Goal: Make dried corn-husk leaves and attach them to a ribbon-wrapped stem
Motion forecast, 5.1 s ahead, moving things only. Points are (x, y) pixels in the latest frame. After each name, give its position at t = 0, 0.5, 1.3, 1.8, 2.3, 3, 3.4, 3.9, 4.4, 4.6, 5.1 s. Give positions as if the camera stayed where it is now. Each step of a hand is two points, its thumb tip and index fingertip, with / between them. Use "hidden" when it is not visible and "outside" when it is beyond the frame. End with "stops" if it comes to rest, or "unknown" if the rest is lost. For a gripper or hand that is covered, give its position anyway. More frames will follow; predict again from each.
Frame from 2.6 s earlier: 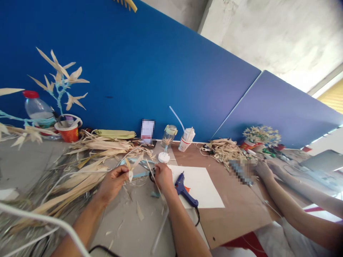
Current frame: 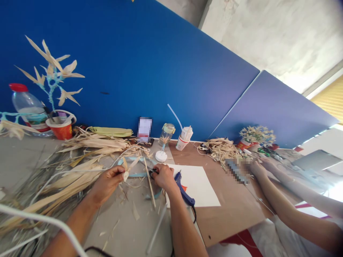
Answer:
black-handled scissors: (152, 172) (150, 177) (157, 170) (145, 169) (127, 174) (125, 175) (125, 178) (126, 179) (157, 169) (157, 174) (156, 181)
corn-husk leaf cluster: (127, 169) (126, 170) (125, 171) (123, 170) (117, 166) (116, 164) (122, 165) (123, 167) (127, 172) (125, 172) (125, 176)
light blue ribbon: (138, 174) (138, 174) (147, 170) (148, 167) (138, 162) (143, 162) (137, 168) stops
left hand: (127, 174)/(125, 174) (128, 174)/(125, 174) (128, 175)/(124, 175) (126, 174)/(122, 173) (122, 170)/(117, 169) (121, 168)/(115, 166) (125, 169)/(120, 169) (127, 172)/(122, 171) (126, 178)/(125, 176) (124, 176)/(122, 175) (123, 178)/(121, 181)
right hand: (154, 174)/(153, 169) (157, 175)/(155, 172) (166, 158)/(164, 157) (159, 158)/(159, 158) (139, 168)/(141, 165) (150, 164)/(153, 159) (129, 179)/(128, 169) (126, 186)/(129, 167) (156, 175)/(152, 168) (158, 182)/(153, 177) (158, 188)/(155, 185)

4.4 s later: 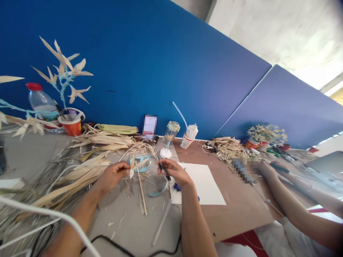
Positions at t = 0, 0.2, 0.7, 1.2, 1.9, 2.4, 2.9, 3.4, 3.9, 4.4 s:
black-handled scissors: (162, 166) (163, 170) (162, 177) (162, 182) (161, 183) (160, 184) (162, 180) (152, 170) (151, 170) (149, 171)
corn-husk leaf cluster: (133, 167) (131, 167) (131, 171) (132, 176) (132, 177) (132, 178) (132, 176) (129, 163) stops
left hand: (132, 173)/(131, 171) (130, 171)/(129, 170) (129, 173)/(127, 175) (129, 177)/(128, 180) (128, 179)/(126, 181) (127, 180)/(126, 182) (128, 178)/(125, 181) (132, 167)/(129, 168) (133, 168)/(130, 167) (133, 169)/(132, 168)
right hand: (161, 171)/(157, 164) (163, 177)/(158, 172) (163, 183)/(159, 180) (164, 188)/(160, 185) (163, 188)/(159, 186) (164, 190)/(159, 187) (162, 182)/(157, 181) (155, 171)/(153, 162) (155, 172)/(153, 166) (151, 173)/(153, 164)

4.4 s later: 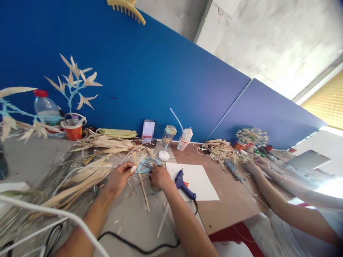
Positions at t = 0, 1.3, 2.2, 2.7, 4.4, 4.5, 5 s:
black-handled scissors: (151, 171) (159, 169) stops
blue hot glue gun: (181, 183) (188, 175) (159, 164) (156, 166) hidden (154, 169) (155, 168)
right hand: (152, 174)/(153, 166) (187, 179)/(188, 175) (158, 170)/(154, 174) (155, 173)/(152, 176) unknown

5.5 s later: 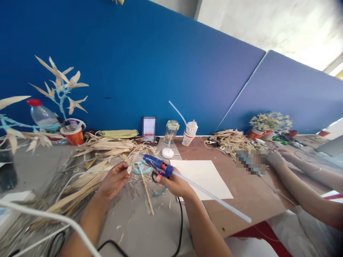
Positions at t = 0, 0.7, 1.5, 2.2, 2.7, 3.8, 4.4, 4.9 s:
blue hot glue gun: (160, 166) (185, 174) (185, 177) stops
corn-husk leaf cluster: (130, 166) (128, 165) (137, 168) (140, 170) (142, 169) (141, 166) (126, 162) (116, 158)
left hand: (131, 170)/(127, 168) (130, 169)/(128, 166) (137, 173)/(136, 171) (140, 172)/(140, 174) (141, 173)/(141, 175) (141, 171)/(141, 170) (125, 163)/(124, 162) (118, 160)/(116, 161)
right hand: (155, 177)/(155, 171) (186, 181)/(186, 172) (142, 168)/(140, 167) (137, 171)/(141, 171) (139, 173)/(141, 171) (143, 169)/(142, 164) (144, 172)/(142, 168) (144, 172)/(142, 168)

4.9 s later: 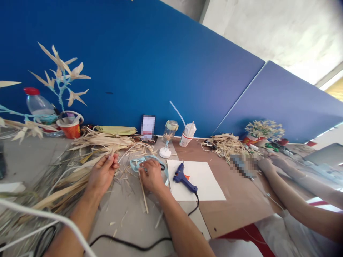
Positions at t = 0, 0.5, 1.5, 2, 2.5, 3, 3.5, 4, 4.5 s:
corn-husk leaf cluster: (114, 153) (117, 154) (117, 154) (126, 157) (128, 157) (128, 156) (126, 158) (122, 165) (122, 167)
left hand: (116, 156)/(114, 157) (118, 158)/(116, 158) (117, 158)/(118, 158) (131, 165)/(132, 163) (134, 165)/(132, 168) (134, 165)/(134, 162) (134, 165)/(132, 167) (134, 165)/(132, 166) (136, 167)/(133, 170)
right hand: (141, 169)/(139, 166) (157, 157)/(158, 150) unknown

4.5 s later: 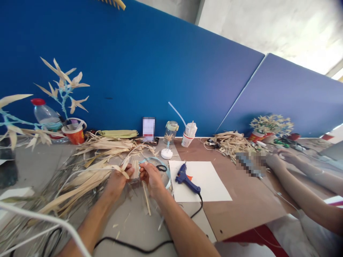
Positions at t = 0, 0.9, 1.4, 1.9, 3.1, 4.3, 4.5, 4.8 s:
corn-husk leaf cluster: (123, 169) (123, 170) (136, 192) (142, 177) (146, 169) (146, 171) stops
thin corn-husk strip: (135, 171) (136, 177) (141, 209) (144, 193) (144, 182) (143, 183) stops
left hand: (137, 169)/(134, 172) (138, 171)/(135, 176) (148, 201)/(145, 209) (147, 187)/(146, 189) (143, 175)/(146, 177) stops
right hand: (142, 163)/(141, 168) (155, 156)/(151, 162) (140, 185)/(136, 185) (143, 170)/(145, 173) (148, 164)/(150, 168) (148, 164)/(149, 168) (147, 165)/(147, 170) (147, 169)/(147, 172)

